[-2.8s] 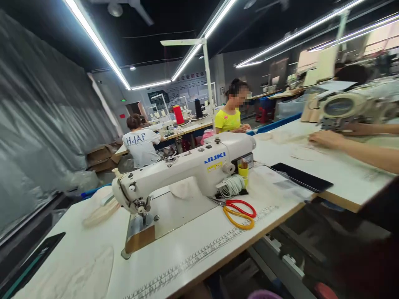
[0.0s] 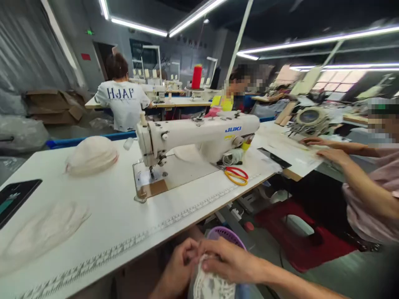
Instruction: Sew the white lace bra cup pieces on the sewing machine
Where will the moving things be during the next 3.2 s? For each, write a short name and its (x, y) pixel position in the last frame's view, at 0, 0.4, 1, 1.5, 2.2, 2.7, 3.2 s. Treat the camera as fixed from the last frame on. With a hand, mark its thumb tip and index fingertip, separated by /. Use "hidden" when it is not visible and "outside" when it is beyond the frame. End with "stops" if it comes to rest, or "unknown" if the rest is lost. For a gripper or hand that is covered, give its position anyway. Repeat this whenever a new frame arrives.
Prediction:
white lace bra cup piece: (212, 282) outside (223, 285) (223, 277) (219, 269) (211, 267) (212, 261)
left hand: (208, 254)/(205, 252) (209, 249)/(209, 246) (212, 276)/(213, 257) unknown
right hand: (203, 266)/(200, 266) outside (215, 255)/(205, 243) (215, 246)/(205, 237) (215, 247)/(208, 238) (211, 250)/(215, 250) (208, 250)/(215, 252)

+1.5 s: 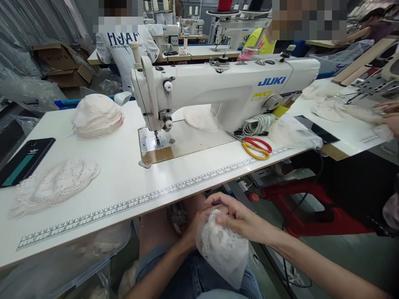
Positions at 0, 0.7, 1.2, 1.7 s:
white lace bra cup piece: (223, 248) (219, 236) (212, 233) (213, 228)
right hand: (219, 220)/(209, 208) (219, 218)/(212, 207) (213, 220)/(218, 219) (211, 219)/(217, 221)

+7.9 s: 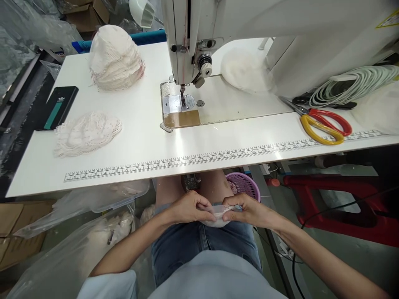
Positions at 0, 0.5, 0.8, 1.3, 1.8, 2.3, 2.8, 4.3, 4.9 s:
white lace bra cup piece: (217, 216) (218, 215) (217, 215) (217, 218) (212, 222) (213, 223) (214, 225) (221, 224) (221, 230)
left hand: (217, 221)/(214, 219) (210, 220)/(211, 218) (205, 223)/(206, 221) (216, 226)/(210, 223) (209, 228)/(201, 226) (210, 230)/(199, 227) (219, 235)/(206, 230) (220, 233)/(213, 229) (217, 236)/(216, 234)
right hand: (222, 216)/(224, 219) (232, 210)/(232, 213) (231, 211)/(229, 214) (221, 221)/(224, 223) (217, 223)/(220, 224) (219, 220)/(220, 225) (218, 224)/(219, 226) (226, 223)/(226, 227) (232, 227)/(227, 227)

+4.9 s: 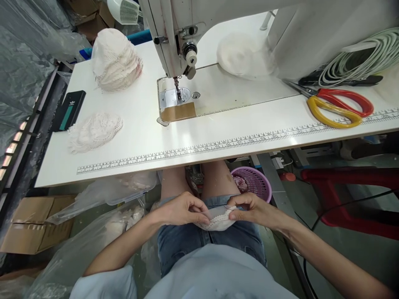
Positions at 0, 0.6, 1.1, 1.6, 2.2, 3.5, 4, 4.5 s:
white lace bra cup piece: (218, 218) (213, 219) (214, 217) (218, 217) (231, 212) (271, 202) (255, 205) (248, 207)
scissors with red and yellow handles: (332, 105) (332, 105) (332, 105) (332, 105) (332, 105) (327, 103) (329, 116) (321, 222)
left hand: (213, 223)/(213, 222) (207, 224)/(209, 221) (214, 225)/(212, 220) (224, 228)/(213, 219) (244, 217)/(232, 211) (290, 200)/(270, 195) (271, 205)/(259, 202) (263, 211)/(253, 209)
right hand: (229, 216)/(225, 217) (228, 216)/(225, 216) (223, 216)/(222, 220) (217, 216)/(222, 220) (237, 207)/(240, 214) (350, 108)/(344, 105) (343, 116)/(354, 109) (318, 236)/(303, 194)

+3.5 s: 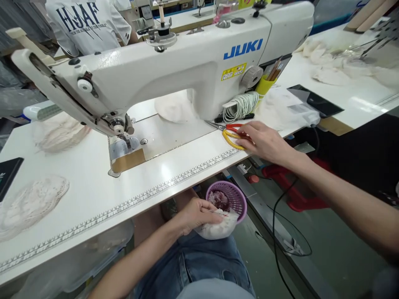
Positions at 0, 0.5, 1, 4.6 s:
white lace bra cup piece: (218, 225) (207, 234) (203, 238) (221, 237)
scissors with red and yellow handles: (233, 134) (239, 141) (258, 229) (266, 245)
left hand: (226, 221)/(219, 217) (214, 231)/(212, 227) (211, 239)/(210, 236) (228, 233)/(225, 234)
right hand: (238, 141)/(237, 138) (241, 143)/(244, 138) (252, 247)/(240, 207) (258, 254)/(254, 241)

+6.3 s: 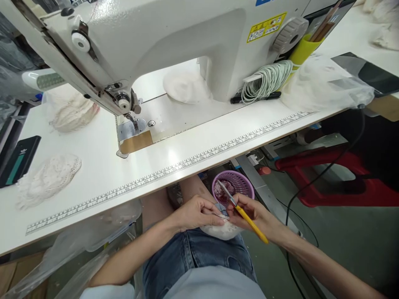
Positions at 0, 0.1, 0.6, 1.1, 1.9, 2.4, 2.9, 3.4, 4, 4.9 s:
white lace bra cup piece: (222, 228) (217, 225) (217, 224) (218, 224) (214, 223) (194, 229) (188, 229) (188, 232) (184, 236) (181, 237)
scissors with red and yellow handles: (243, 213) (249, 218) (258, 224) (257, 223) (263, 174) (247, 128) stops
left hand: (230, 223)/(225, 224) (227, 221)/(222, 222) (226, 219)/(222, 221) (227, 217)/(222, 220) (224, 217)/(220, 216) (200, 224)/(199, 221) (190, 226)/(193, 222) (186, 236)/(191, 232) (182, 236)/(188, 232) (173, 243)/(182, 236)
right hand: (229, 222)/(235, 214) (236, 226)/(241, 215) (246, 234)/(248, 221) (248, 230)/(248, 219) (257, 179)/(265, 175) (249, 130)/(255, 129) (191, 219)/(204, 220) (192, 224)/(202, 224) (193, 239)/(195, 231) (196, 233)/(201, 233)

